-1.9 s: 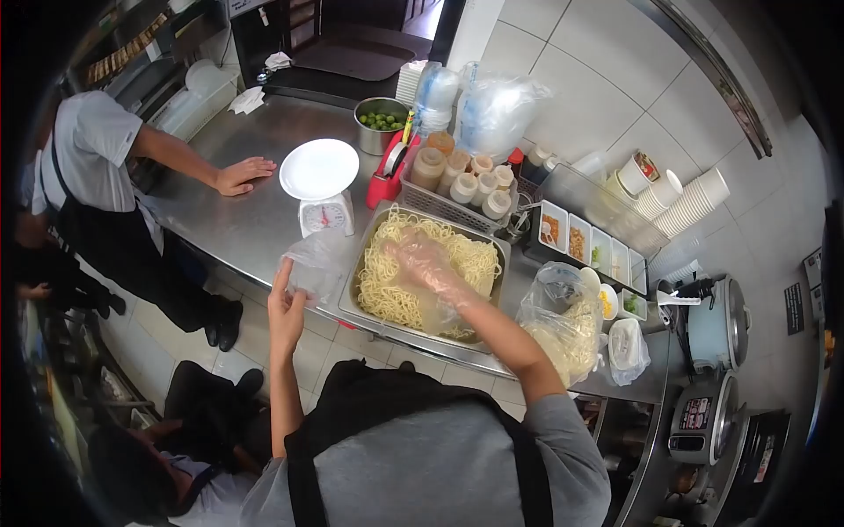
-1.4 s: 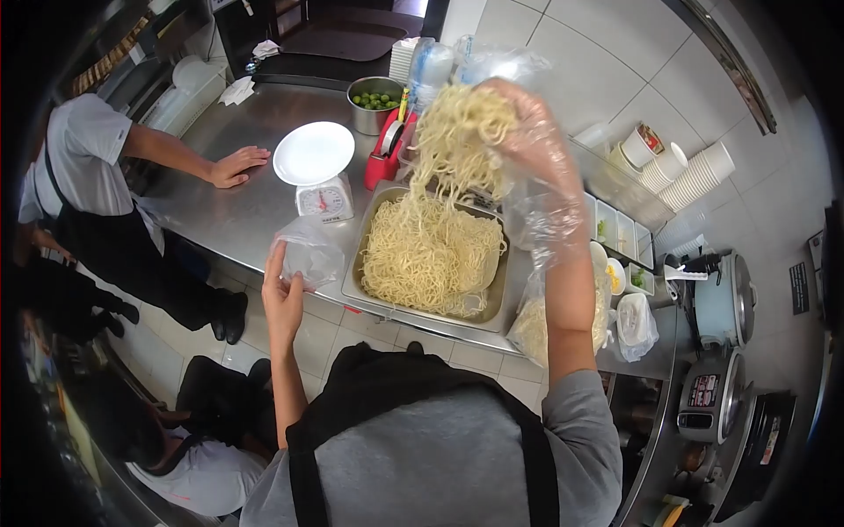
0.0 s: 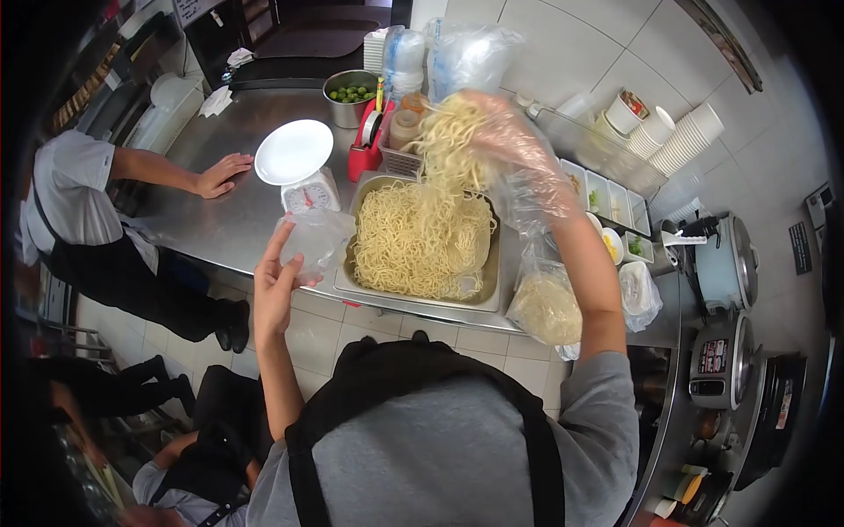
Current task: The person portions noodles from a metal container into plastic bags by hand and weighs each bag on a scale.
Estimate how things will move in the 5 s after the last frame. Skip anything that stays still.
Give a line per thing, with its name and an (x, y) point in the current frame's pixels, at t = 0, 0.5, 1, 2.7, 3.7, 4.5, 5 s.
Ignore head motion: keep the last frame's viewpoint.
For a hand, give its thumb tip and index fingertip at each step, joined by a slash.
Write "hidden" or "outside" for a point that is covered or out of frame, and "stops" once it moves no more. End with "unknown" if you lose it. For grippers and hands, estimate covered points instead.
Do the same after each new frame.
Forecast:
small clear plastic bag: (320, 241) (324, 241) (331, 246) (368, 234) (430, 184) (371, 219) (395, 202)
handful of yellow noodles: (451, 142) (413, 190) (419, 215) (443, 91) (456, 88) (385, 211) (391, 214)
left hand: (299, 257)/(292, 225) (308, 254)/(300, 222) (311, 260)/(302, 228) (355, 240)/(360, 198) (431, 169)/(433, 138) (403, 196)/(440, 150) (395, 200)/(412, 164)
right hand: (456, 142)/(449, 112) (429, 172)/(420, 153) (422, 232)/(413, 204) unknown

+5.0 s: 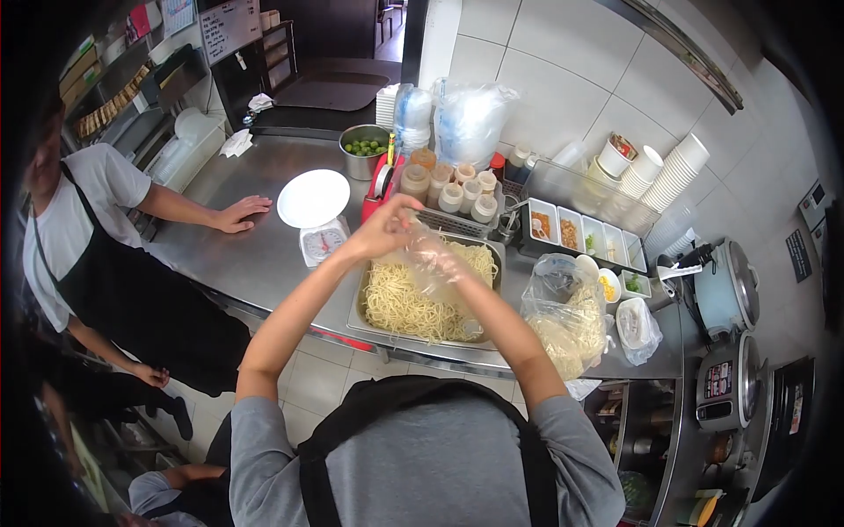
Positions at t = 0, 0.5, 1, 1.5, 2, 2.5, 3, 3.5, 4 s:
small clear plastic bag: (406, 246) (424, 249) (418, 234) (422, 227) (437, 167) (401, 232) (397, 230) (405, 239) (395, 232)
handful of yellow noodles: (402, 257) (424, 259) (420, 241) (409, 238) (422, 180) (390, 239) (390, 242) (396, 246) (387, 243)
left hand: (406, 245)/(421, 213) (416, 200)/(422, 183) (381, 225)/(404, 221) (402, 214)/(418, 178) (403, 122)/(412, 90) (384, 206)/(393, 172) (381, 217)/(379, 183) (389, 213)/(387, 180) (377, 216)/(372, 183)
right hand: (398, 242)/(394, 233) (430, 238)/(437, 213) (445, 242)/(446, 225) (433, 224)/(435, 187) (430, 245)/(439, 250) (441, 134)/(427, 133) (409, 206)/(405, 201) (408, 202)/(406, 186) (413, 188)/(417, 189)

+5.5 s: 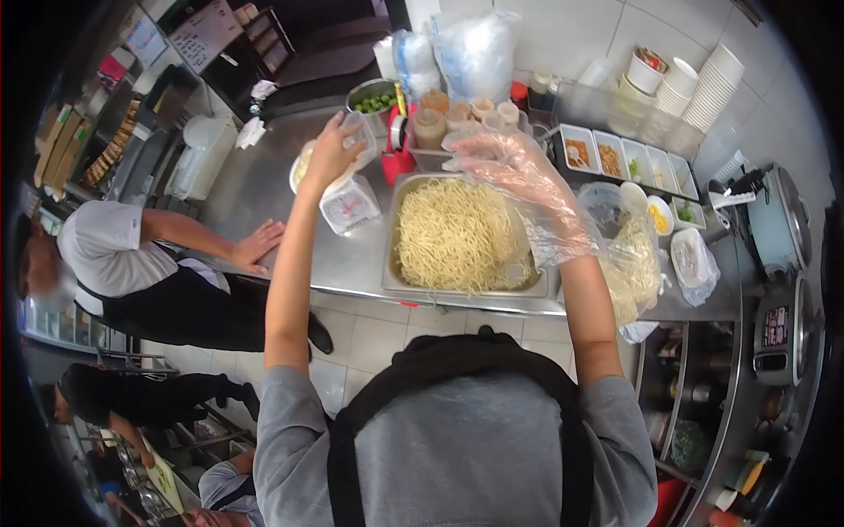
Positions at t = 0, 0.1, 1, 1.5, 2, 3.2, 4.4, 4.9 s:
small clear plastic bag: (332, 153) (337, 154) (329, 156) (329, 156) (329, 156) (367, 178) hidden hidden
handful of yellow noodles: hidden hidden hidden hidden (456, 196) (440, 174) hidden hidden
left hand: (362, 144)/(359, 124) (365, 148)/(362, 126) (337, 216)/(335, 194) (217, 466)/(321, 503) (368, 132)/(362, 116) (350, 173)/(352, 130) unknown
right hand: (468, 170)/(459, 151) (468, 186)/(455, 161) (446, 202)/(436, 198) (454, 222)/(443, 206) (457, 206)/(443, 187) (449, 144)/(448, 136) unknown

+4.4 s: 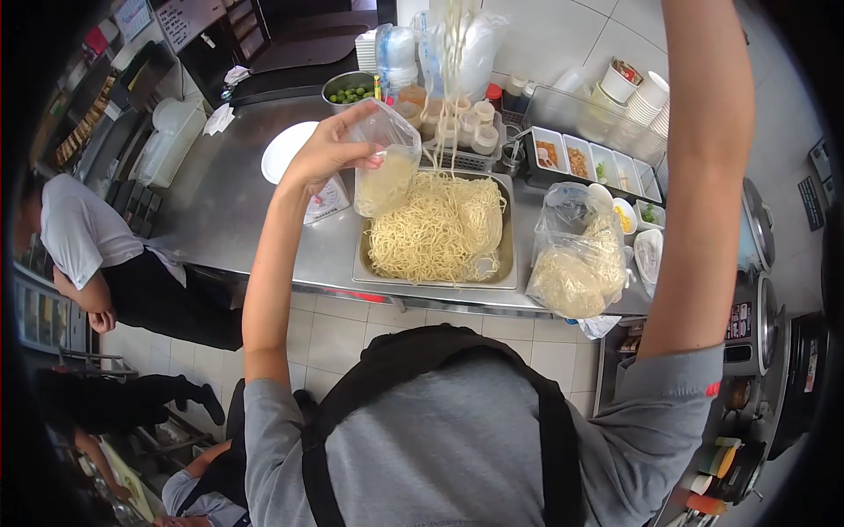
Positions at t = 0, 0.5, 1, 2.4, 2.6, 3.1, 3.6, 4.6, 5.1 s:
small clear plastic bag: hidden hidden (422, 156) (310, 116) (279, 134) (285, 155) (287, 143) (340, 193) (368, 173)
handful of yellow noodles: hidden hidden hidden hidden hidden hidden (423, 200) (442, 95) (427, 56)

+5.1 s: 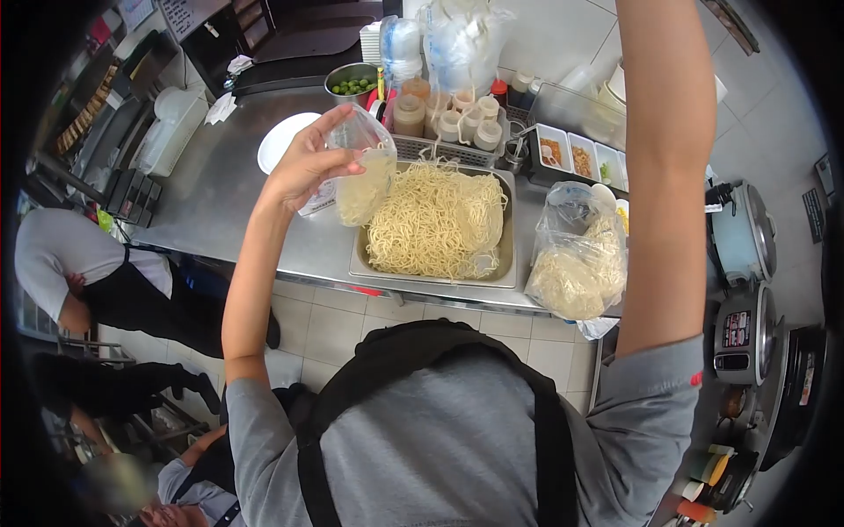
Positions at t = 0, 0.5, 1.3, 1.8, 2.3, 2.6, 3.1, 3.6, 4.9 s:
small clear plastic bag: (367, 167) (398, 148) (383, 168) (378, 185) (380, 181) (378, 175) (379, 180) (372, 172) (284, 140)
handful of yellow noodles: (429, 48) outside (392, 137) (394, 116) (365, 17) (370, 125) hidden hidden hidden

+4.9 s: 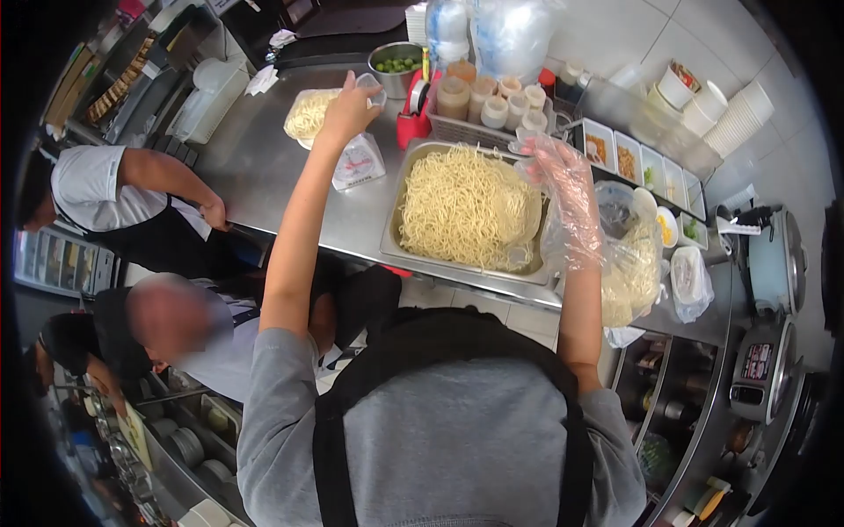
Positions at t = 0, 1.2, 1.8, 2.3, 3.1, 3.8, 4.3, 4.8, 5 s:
small clear plastic bag: (322, 115) (418, 187) (404, 180) (406, 182) (415, 191) (406, 203) (411, 178) (346, 108) (314, 98)
left hand: (379, 109)/(380, 86) (404, 174)/(399, 126) (386, 165)/(381, 125) (389, 171)/(380, 131) (406, 194)/(398, 140) (406, 196)/(398, 144) (393, 168)/(388, 115) (298, 73)/(301, 37) (312, 75)/(315, 45)
right hand: (541, 152)/(530, 142) (412, 165)/(415, 162) (383, 43)/(390, 55) outside (414, 99)/(414, 103) (402, 161)/(403, 150) (396, 77)/(391, 74) outside (455, 166)/(435, 126)

